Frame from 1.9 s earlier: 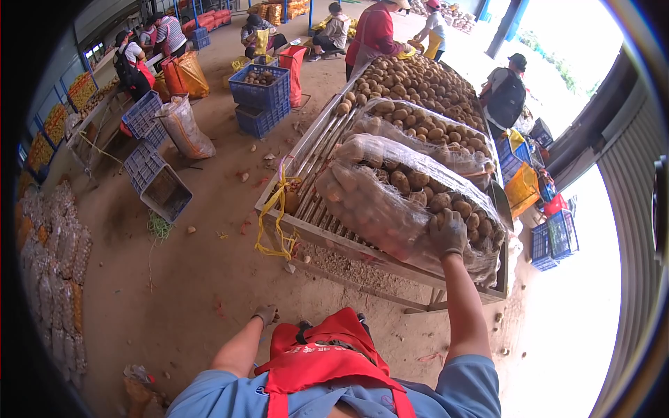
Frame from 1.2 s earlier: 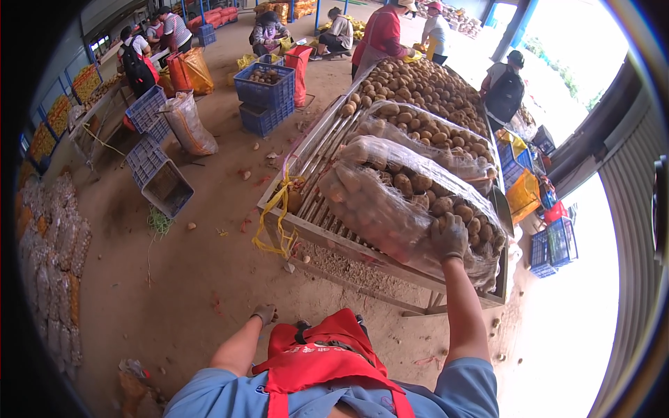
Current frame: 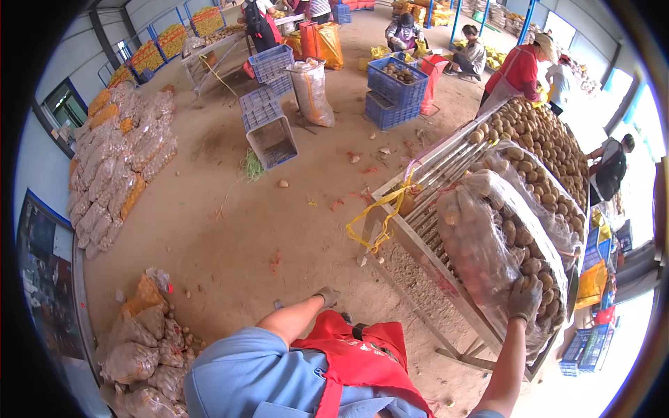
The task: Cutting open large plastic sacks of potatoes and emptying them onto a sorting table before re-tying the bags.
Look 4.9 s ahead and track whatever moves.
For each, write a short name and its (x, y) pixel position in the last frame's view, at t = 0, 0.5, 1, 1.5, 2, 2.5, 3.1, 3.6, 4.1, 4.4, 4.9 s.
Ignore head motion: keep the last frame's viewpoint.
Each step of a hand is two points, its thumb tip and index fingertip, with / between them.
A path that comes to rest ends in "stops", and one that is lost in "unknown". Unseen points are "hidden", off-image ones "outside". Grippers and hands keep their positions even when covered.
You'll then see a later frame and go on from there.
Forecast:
left hand: (340, 293)/(337, 300) (338, 292)/(337, 298) (338, 291)/(337, 297) (338, 292)/(337, 297) (338, 292)/(338, 296) (339, 291)/(337, 299) (337, 292)/(336, 297) (340, 290)/(340, 295) (339, 289)/(339, 295) (339, 280)/(339, 293) (340, 278)/(341, 292)

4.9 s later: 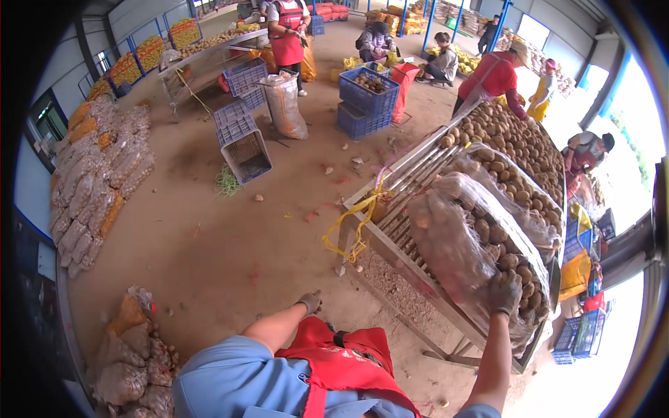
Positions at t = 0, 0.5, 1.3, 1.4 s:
left hand: (319, 288)/(321, 302) (326, 282)/(327, 297) (325, 303)/(327, 308) (325, 304)/(328, 308)

